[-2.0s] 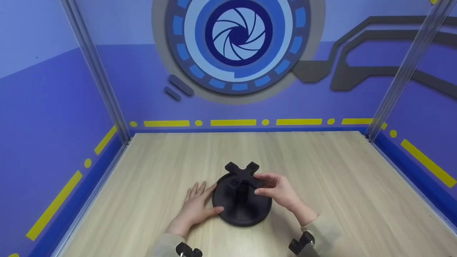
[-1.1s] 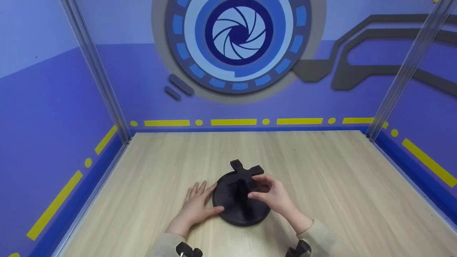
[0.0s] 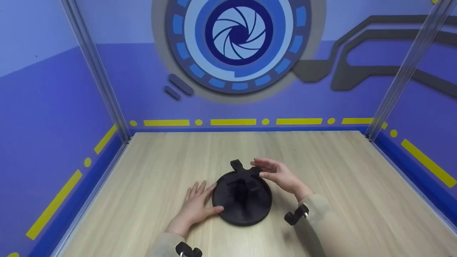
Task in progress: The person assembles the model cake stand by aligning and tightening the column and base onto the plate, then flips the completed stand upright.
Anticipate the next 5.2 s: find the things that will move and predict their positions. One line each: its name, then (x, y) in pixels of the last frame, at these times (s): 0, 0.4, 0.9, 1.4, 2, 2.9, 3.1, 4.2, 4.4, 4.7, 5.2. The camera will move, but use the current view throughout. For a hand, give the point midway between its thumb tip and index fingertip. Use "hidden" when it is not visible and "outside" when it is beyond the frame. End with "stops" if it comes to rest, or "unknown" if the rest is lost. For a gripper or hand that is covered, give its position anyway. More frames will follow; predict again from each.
right hand: (259, 169) (259, 172) (259, 175) (258, 181) (256, 186) (250, 191) (251, 190) (258, 171) (259, 172) (260, 176) (259, 182)

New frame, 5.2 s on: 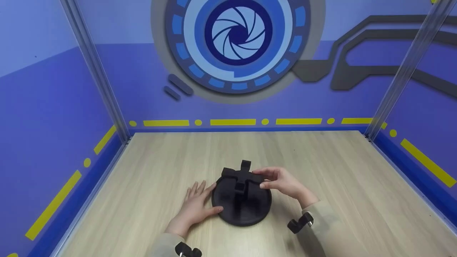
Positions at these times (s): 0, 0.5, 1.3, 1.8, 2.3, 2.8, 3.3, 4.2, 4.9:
right hand: (258, 182) (256, 185) (250, 191) (249, 192) (261, 172) (261, 172) (261, 178) (257, 186) (254, 188)

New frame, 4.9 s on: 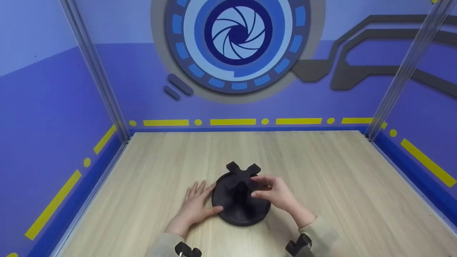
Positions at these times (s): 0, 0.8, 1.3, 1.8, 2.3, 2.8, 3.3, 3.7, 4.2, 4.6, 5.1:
right hand: (254, 188) (248, 192) (254, 185) (262, 169) (261, 174) (260, 179) (259, 182) (257, 185) (254, 187) (250, 189) (247, 191)

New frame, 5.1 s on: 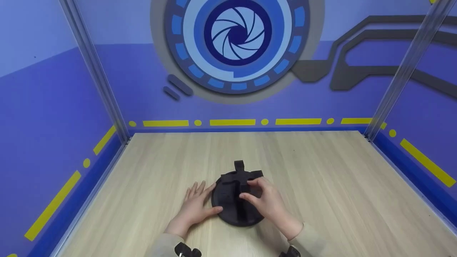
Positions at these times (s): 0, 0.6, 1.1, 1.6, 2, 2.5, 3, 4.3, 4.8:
right hand: (247, 192) (261, 173) (263, 172) (261, 176) (260, 180) (259, 183) (258, 186) stops

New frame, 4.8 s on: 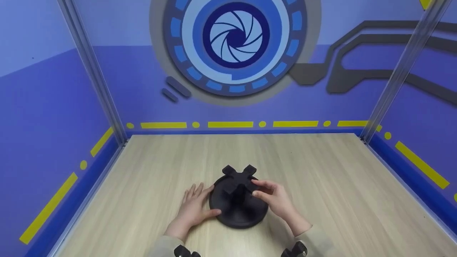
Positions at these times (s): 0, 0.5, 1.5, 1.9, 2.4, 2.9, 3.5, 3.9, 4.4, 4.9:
black cross-shaped stand base: (241, 178) (240, 179) (240, 179) (240, 179) (240, 178) (241, 165) (241, 151) (238, 149) hidden hidden
black round plate with column: (239, 202) (239, 202) (239, 202) (239, 202) (239, 202) (239, 193) (241, 182) (241, 175) (242, 169) hidden
left hand: (220, 201) (219, 200) (219, 203) (220, 204) (219, 204) (218, 194) (215, 185) (215, 178) (215, 171) unknown
right hand: (254, 189) (260, 186) (266, 203) (266, 203) (264, 202) (265, 195) (270, 183) (273, 180) (274, 170) unknown

